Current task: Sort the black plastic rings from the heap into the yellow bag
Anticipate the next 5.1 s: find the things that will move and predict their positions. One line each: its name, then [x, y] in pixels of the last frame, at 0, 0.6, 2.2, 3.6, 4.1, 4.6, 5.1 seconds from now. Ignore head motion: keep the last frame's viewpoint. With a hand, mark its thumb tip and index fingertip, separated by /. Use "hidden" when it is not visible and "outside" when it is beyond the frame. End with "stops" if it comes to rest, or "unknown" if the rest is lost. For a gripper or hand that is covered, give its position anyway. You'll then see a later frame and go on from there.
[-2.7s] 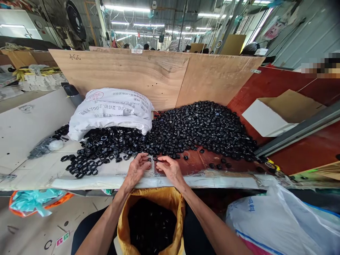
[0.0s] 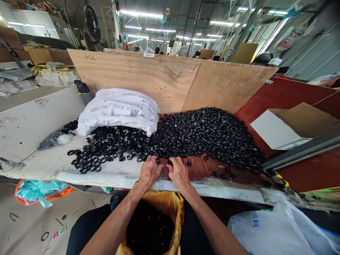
left hand: [160, 165]/[158, 159] [158, 164]/[160, 161] [162, 164]/[162, 159] [162, 165]/[163, 164] [164, 164]/[166, 165] [161, 163]/[164, 161] [162, 166]/[163, 162]

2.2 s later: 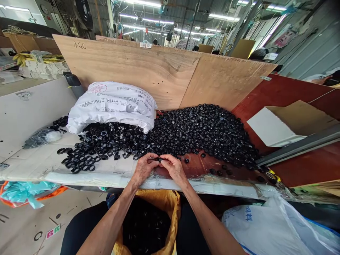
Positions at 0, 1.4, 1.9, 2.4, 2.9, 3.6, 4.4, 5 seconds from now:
left hand: [159, 162]/[159, 158] [159, 164]/[159, 162] [161, 163]/[163, 163] [158, 161]/[160, 160] [159, 165]/[160, 161] [143, 170]/[141, 169] [147, 165]/[147, 159] [149, 168]/[149, 161]

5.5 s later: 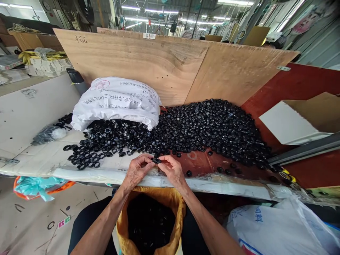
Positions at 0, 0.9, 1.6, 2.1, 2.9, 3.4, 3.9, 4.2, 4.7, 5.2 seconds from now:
black plastic ring: [156, 161] [155, 162] [155, 174] hidden hidden hidden hidden hidden hidden hidden
black plastic ring: hidden hidden hidden hidden [155, 159] [155, 164] [157, 166] stops
left hand: [154, 164]/[153, 165] [156, 166]/[156, 162] [155, 178]/[157, 175] [159, 179]/[159, 174] [154, 162]/[157, 156] [155, 167]/[157, 161] [157, 169]/[160, 164] stops
right hand: [159, 164]/[158, 160] [159, 163]/[158, 168] [157, 175]/[157, 176] [175, 180]/[173, 174] [166, 163]/[164, 160] [162, 165]/[159, 162] [159, 166]/[158, 166] [161, 165]/[159, 164] [161, 167]/[159, 167] [161, 169]/[159, 167]

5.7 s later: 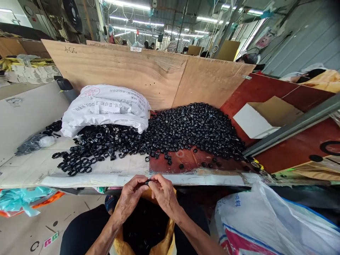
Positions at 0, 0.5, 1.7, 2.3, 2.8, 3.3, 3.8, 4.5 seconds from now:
black plastic ring: [148, 181] [148, 193] hidden hidden hidden hidden hidden hidden
left hand: [147, 186]/[149, 181] [147, 196]/[148, 192] [150, 164]/[152, 159] [154, 165]/[154, 161] [153, 164]/[154, 161] [152, 163]/[153, 161] [154, 165]/[156, 163] [154, 165]/[155, 163]
right hand: [149, 182]/[150, 184] [149, 193]/[149, 196] [160, 165]/[159, 163] [155, 163]/[155, 162] [155, 163]/[154, 164] stops

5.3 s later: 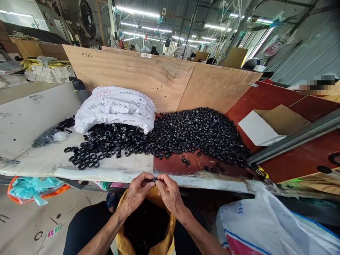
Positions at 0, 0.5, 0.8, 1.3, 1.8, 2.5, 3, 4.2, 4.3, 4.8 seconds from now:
black plastic ring: [155, 180] [152, 184] [151, 189] hidden hidden hidden hidden hidden hidden hidden
black plastic ring: hidden hidden hidden hidden [134, 159] [137, 162] [147, 164] stops
left hand: [154, 182]/[155, 181] [150, 187]/[152, 184] [147, 195]/[153, 190] [125, 155]/[127, 153] [134, 162]/[137, 156] [140, 163]/[141, 159] [147, 167]/[147, 162] stops
right hand: [156, 180]/[157, 182] [154, 186]/[155, 186] [151, 190]/[152, 192] [177, 163]/[174, 160] [164, 166]/[162, 163] [154, 166]/[152, 162] [151, 166]/[149, 164] [151, 165]/[150, 160] [150, 166]/[149, 164] [150, 167]/[149, 166]

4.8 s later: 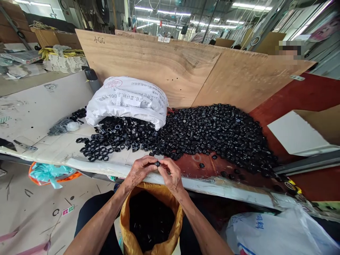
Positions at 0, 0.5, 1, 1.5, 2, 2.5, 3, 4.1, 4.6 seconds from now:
black plastic ring: [158, 164] [157, 183] hidden hidden hidden hidden hidden hidden hidden
left hand: [157, 167]/[158, 163] [155, 180]/[157, 180] [157, 164]/[159, 160] [157, 163]/[159, 159] [158, 164]/[157, 159] [158, 163]/[158, 159] [158, 163]/[157, 159] [159, 164]/[159, 160] [158, 165]/[159, 162]
right hand: [161, 167]/[159, 165] [162, 176]/[163, 177] [175, 161]/[173, 157] [166, 164]/[164, 163] [163, 169]/[161, 165] [163, 163]/[163, 158] [162, 163]/[160, 159] [162, 164]/[160, 159] [161, 164]/[159, 164]

